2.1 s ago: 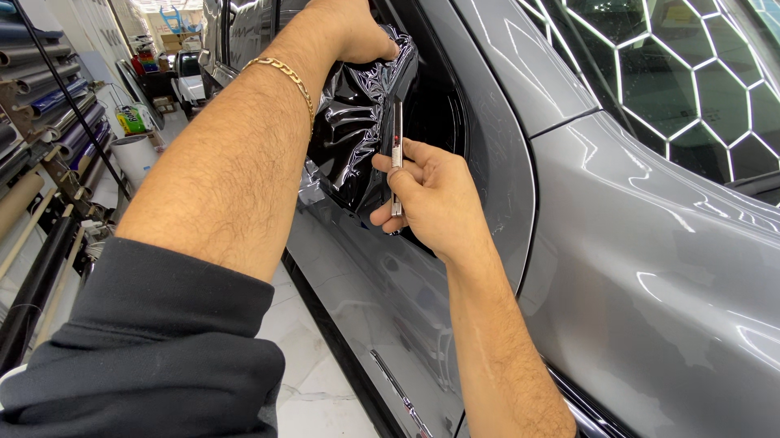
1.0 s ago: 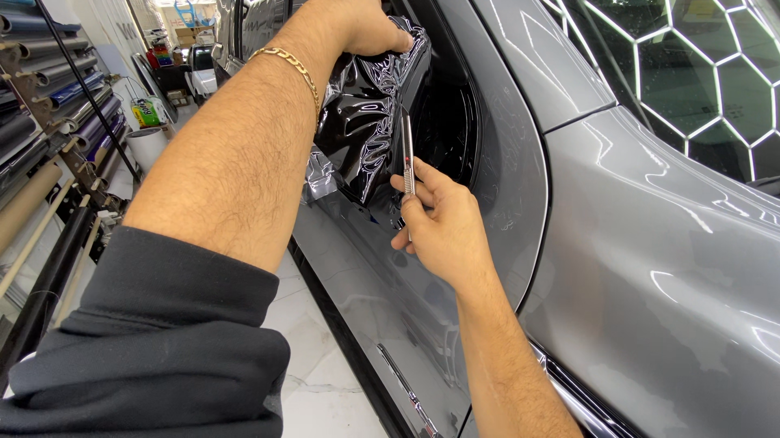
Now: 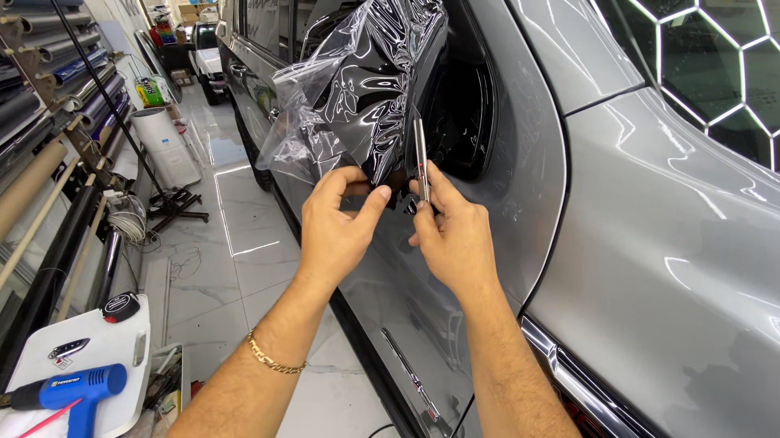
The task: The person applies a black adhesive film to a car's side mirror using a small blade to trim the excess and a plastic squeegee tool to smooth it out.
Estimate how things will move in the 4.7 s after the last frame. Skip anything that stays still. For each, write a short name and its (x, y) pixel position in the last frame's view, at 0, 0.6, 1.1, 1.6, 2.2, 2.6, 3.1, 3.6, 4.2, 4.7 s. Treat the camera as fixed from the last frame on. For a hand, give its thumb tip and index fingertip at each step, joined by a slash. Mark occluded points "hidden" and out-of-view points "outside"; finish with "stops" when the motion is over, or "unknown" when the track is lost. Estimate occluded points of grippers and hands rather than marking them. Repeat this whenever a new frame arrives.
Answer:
silver snap-off knife: (422, 164) (421, 183) (422, 200) (423, 210) (427, 223) (428, 228) (427, 228) (429, 228) (451, 225) (459, 219)
black adhesive film with clear liner: (360, 97) (366, 97) (363, 102) (362, 98) (364, 99) (362, 99) (361, 99) (359, 106) (366, 105) (380, 102)
left hand: (387, 189)/(369, 177) (392, 182)/(389, 193) (392, 186)/(391, 192) (391, 187)/(388, 194) (390, 187)/(388, 196) (390, 188)/(391, 194) (388, 194)/(390, 199) (398, 193)/(394, 213) (409, 197)/(401, 218) (415, 201)/(409, 207)
right hand: (426, 207)/(427, 158) (427, 228)/(425, 178) (430, 240)/(428, 195) (432, 247)/(427, 203) (439, 259)/(430, 218) (442, 265)/(432, 224) (441, 268)/(432, 226) (444, 268)/(435, 227) (464, 249)/(438, 220) (468, 229)/(446, 212)

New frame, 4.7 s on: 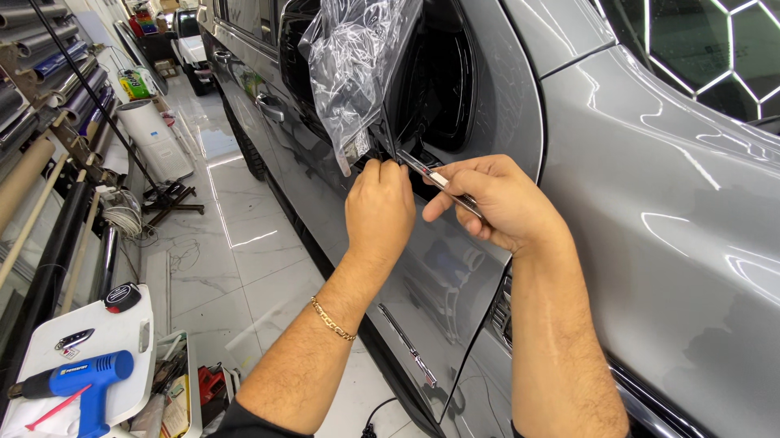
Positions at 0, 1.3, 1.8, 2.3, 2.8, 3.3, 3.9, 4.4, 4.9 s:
silver snap-off knife: (439, 181) (468, 139) (451, 119) (455, 117) (450, 116) (449, 117) (447, 111) stops
black adhesive film with clear liner: (360, 73) (370, 51) (359, 32) (350, 42) (353, 50) (359, 46) (351, 54) (360, 71) (356, 68)
left hand: (399, 170)/(393, 176) (400, 137)/(401, 150) (398, 143)/(388, 144) (392, 153)/(391, 151) (395, 137)/(395, 143) (392, 121)/(394, 123) (383, 153)/(389, 152) (359, 161)/(344, 164) (383, 139)/(375, 157)
right hand: (447, 190)/(427, 177) (426, 167)/(442, 162) (400, 151)/(428, 142) (404, 141)/(427, 140) (399, 139)/(426, 138) (399, 139)/(425, 137) (401, 128)/(422, 134) stops

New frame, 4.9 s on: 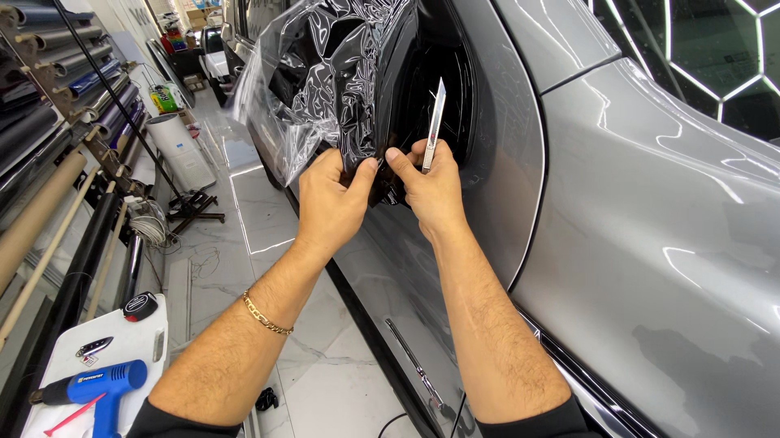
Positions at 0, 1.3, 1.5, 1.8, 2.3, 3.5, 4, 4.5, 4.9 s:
silver snap-off knife: (434, 128) (433, 132) (433, 131) (433, 131) (432, 133) (429, 135) (447, 135) (424, 171) (402, 183)
left hand: (369, 159)/(361, 178) (372, 163)/(372, 179) (372, 166)/(373, 179) (377, 166)/(378, 175) (374, 170)/(374, 181) (368, 165)/(367, 180) (371, 159)/(363, 181) (385, 152)/(368, 168) (382, 154)/(366, 173)
right hand: (390, 149)/(411, 151) (391, 151)/(406, 152) (388, 154)/(406, 154) (390, 159)/(408, 155) (391, 155)/(402, 160) (388, 162)/(396, 169) (428, 157)/(415, 146) (420, 191)/(423, 186) (403, 201)/(403, 192)

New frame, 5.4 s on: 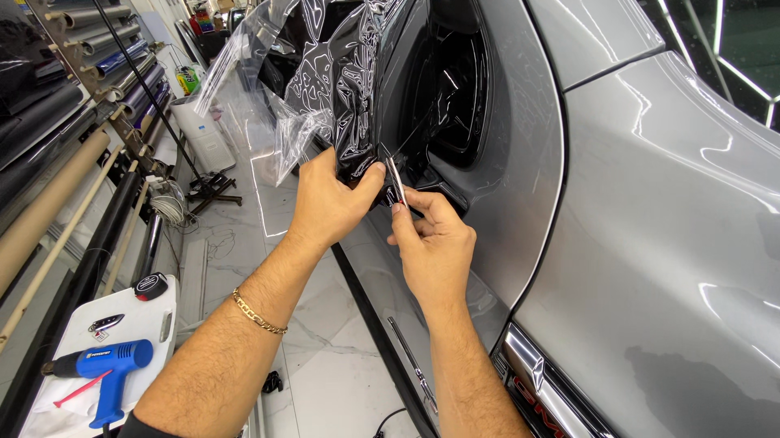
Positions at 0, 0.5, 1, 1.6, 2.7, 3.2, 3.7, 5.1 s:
silver snap-off knife: (397, 185) (396, 189) (397, 189) (397, 193) (399, 201) (399, 202) (424, 182) (440, 148)
black adhesive film with clear liner: (331, 79) (332, 82) (331, 81) (330, 88) (332, 96) (330, 93) (329, 83) (330, 85)
left hand: (376, 160)/(361, 176) (376, 164)/(363, 177) (373, 164)/(363, 178) (370, 170)/(369, 192) (374, 173)/(378, 180) (367, 166)/(353, 187) (372, 159)/(367, 177) (364, 163)/(363, 182)
right hand: (400, 207)/(400, 196) (399, 207)/(398, 196) (401, 208)/(401, 198) (401, 212)/(401, 202) (402, 222)/(400, 215) (404, 224)/(402, 214) (419, 203)/(416, 196) (393, 155)/(403, 151)

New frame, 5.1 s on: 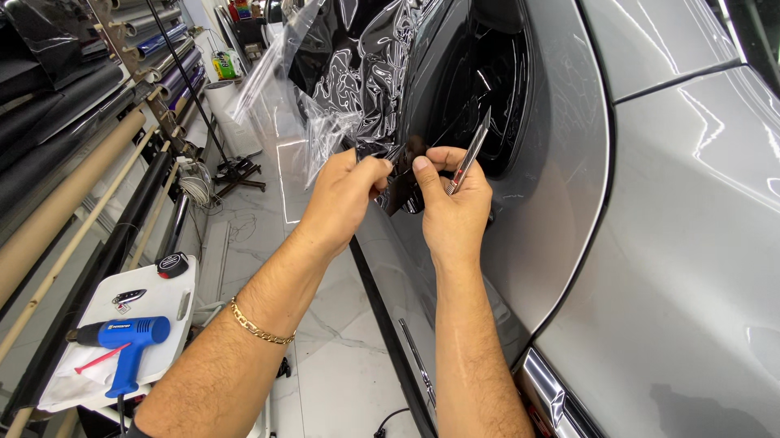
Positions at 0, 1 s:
black adhesive film with clear liner: (360, 79) (353, 62)
left hand: (389, 163)/(387, 183) (396, 128)/(390, 157)

